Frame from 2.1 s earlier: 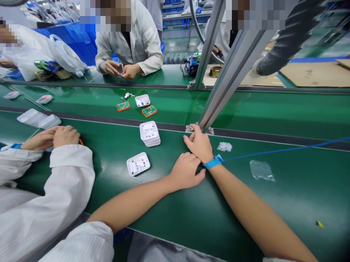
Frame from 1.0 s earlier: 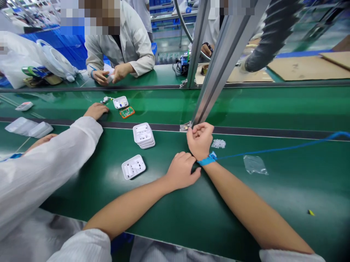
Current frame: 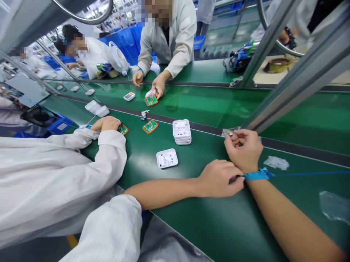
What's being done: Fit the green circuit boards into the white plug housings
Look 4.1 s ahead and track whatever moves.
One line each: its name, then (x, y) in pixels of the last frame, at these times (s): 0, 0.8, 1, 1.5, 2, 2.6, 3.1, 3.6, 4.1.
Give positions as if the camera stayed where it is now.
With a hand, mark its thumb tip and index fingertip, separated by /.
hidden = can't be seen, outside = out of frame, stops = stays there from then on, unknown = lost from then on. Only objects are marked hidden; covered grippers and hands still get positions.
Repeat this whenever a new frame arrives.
green circuit board in orange frame: (150, 127) (149, 104) (201, 130) (246, 211) (236, 208) (231, 201) (230, 203) (234, 213) (233, 220)
left hand: (247, 183)/(242, 184) (153, 108)/(141, 105) (203, 144)/(191, 113) (242, 206)/(234, 176) (242, 184)/(231, 173) (242, 188)/(233, 179) (245, 191)/(238, 183) (245, 197)/(239, 179) (237, 198)/(231, 182)
right hand: (228, 137)/(237, 135) (223, 139)/(225, 138) (236, 153)/(221, 146) (258, 175)/(240, 163) (258, 177)/(248, 156) (252, 178)/(246, 172) (243, 180)/(241, 183) (242, 185)/(237, 188) (235, 187)/(229, 190)

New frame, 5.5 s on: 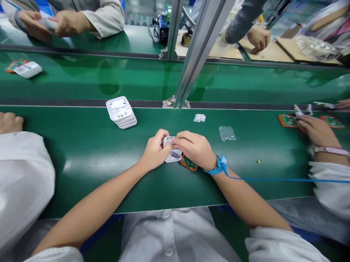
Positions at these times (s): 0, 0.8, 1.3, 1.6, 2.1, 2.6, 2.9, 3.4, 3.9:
green circuit board in orange frame: (189, 163) (206, 161) (231, 142) (232, 139) (228, 140) (223, 141) (227, 142) (228, 137) (212, 143)
white plug housing: (172, 149) (178, 146) (179, 146) (181, 145) (180, 146) (179, 145) (180, 145) (188, 144) (188, 146)
left hand: (172, 143)/(170, 140) (181, 158)/(175, 135) (181, 163)/(172, 137) (181, 162)/(172, 136) (181, 161)/(172, 137) (179, 159)/(170, 137) (181, 160)/(170, 137) (182, 159)/(170, 135) (180, 161)/(175, 134)
right hand: (175, 143)/(175, 143) (179, 138)/(181, 135) (176, 145)/(176, 149) (179, 146)/(176, 149) (178, 144)/(176, 148) (176, 143)/(174, 150) (177, 147)/(173, 152) (185, 145)/(180, 150) (180, 143)/(182, 138)

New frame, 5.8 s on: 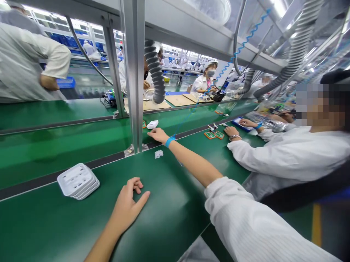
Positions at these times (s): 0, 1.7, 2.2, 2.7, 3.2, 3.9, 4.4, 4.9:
stack of white plug housings: (78, 182) (78, 182) (78, 182) (78, 182) (78, 182) (84, 184) (91, 179) (90, 170)
left hand: (145, 190)/(139, 180) (143, 160)/(141, 164) (143, 161)/(141, 164) (146, 164)/(145, 166) (147, 166)/(145, 168) (84, 204)/(72, 167) (94, 199)/(89, 165) (97, 189)/(86, 156)

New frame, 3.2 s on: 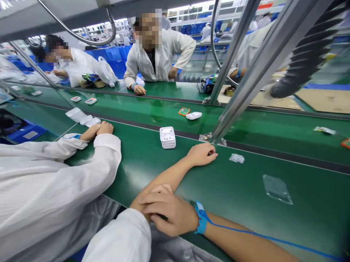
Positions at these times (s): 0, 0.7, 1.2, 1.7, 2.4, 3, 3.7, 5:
stack of white plug housings: (168, 138) (169, 137) (174, 137) (178, 131) (184, 138) (184, 151) (192, 145) (184, 143)
left hand: (218, 156)/(214, 156) (165, 148)/(167, 124) (170, 150)/(175, 127) (177, 144)/(179, 120) (181, 151)/(188, 128) (175, 159)/(192, 148) (182, 153)/(192, 136) (178, 149)/(184, 140)
right hand: (153, 216)/(144, 215) (160, 198)/(157, 197) (158, 195)/(156, 196) (168, 178)/(167, 180) (193, 149)/(198, 137) (188, 159)/(189, 134) (192, 156)/(197, 141) (187, 153)/(189, 138)

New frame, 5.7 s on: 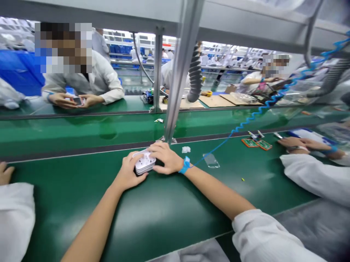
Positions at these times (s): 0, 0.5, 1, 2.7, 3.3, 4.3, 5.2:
stack of white plug housings: (145, 162) (123, 154) (107, 157) stops
green circuit board in orange frame: hidden hidden hidden (177, 176) (182, 177) (168, 180) (185, 185)
left hand: (144, 171)/(143, 156) (125, 161)/(120, 150) (120, 158)/(98, 153) (167, 173)/(163, 165) (160, 167)/(155, 162) (159, 167)/(158, 167) (123, 166)/(128, 147)
right hand: (151, 167)/(147, 157) (146, 127)/(151, 121) unknown

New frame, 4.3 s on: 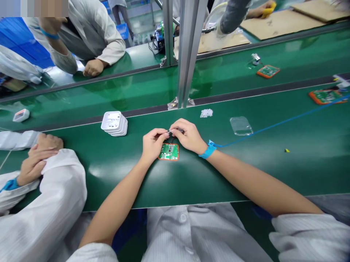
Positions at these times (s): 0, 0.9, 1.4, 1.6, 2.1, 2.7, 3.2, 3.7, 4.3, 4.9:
green circuit board in orange frame: (169, 151) (183, 154) (185, 150) (189, 155) (192, 149) (191, 141) hidden hidden (190, 119) hidden
white plug housing: hidden (118, 120) (122, 95) (163, 116) (178, 139) (178, 138) (177, 137) (176, 137) (176, 132) (178, 134)
left hand: (169, 133)/(168, 133) (130, 132)/(131, 111) (132, 109)/(120, 83) (165, 114)/(155, 114) (178, 133)/(175, 137) (182, 138)/(179, 126) (187, 154)/(180, 128) (186, 152)/(179, 129) (182, 142)/(174, 124) (180, 139)/(178, 121)
right hand: (172, 129)/(170, 134) (175, 136)/(173, 141) (184, 133)/(186, 130) (183, 136)/(181, 134) (185, 133)/(179, 133) (181, 142)/(178, 134) (180, 137)/(182, 142) (180, 138)/(183, 144) (183, 135)/(184, 135) (179, 132)/(183, 130)

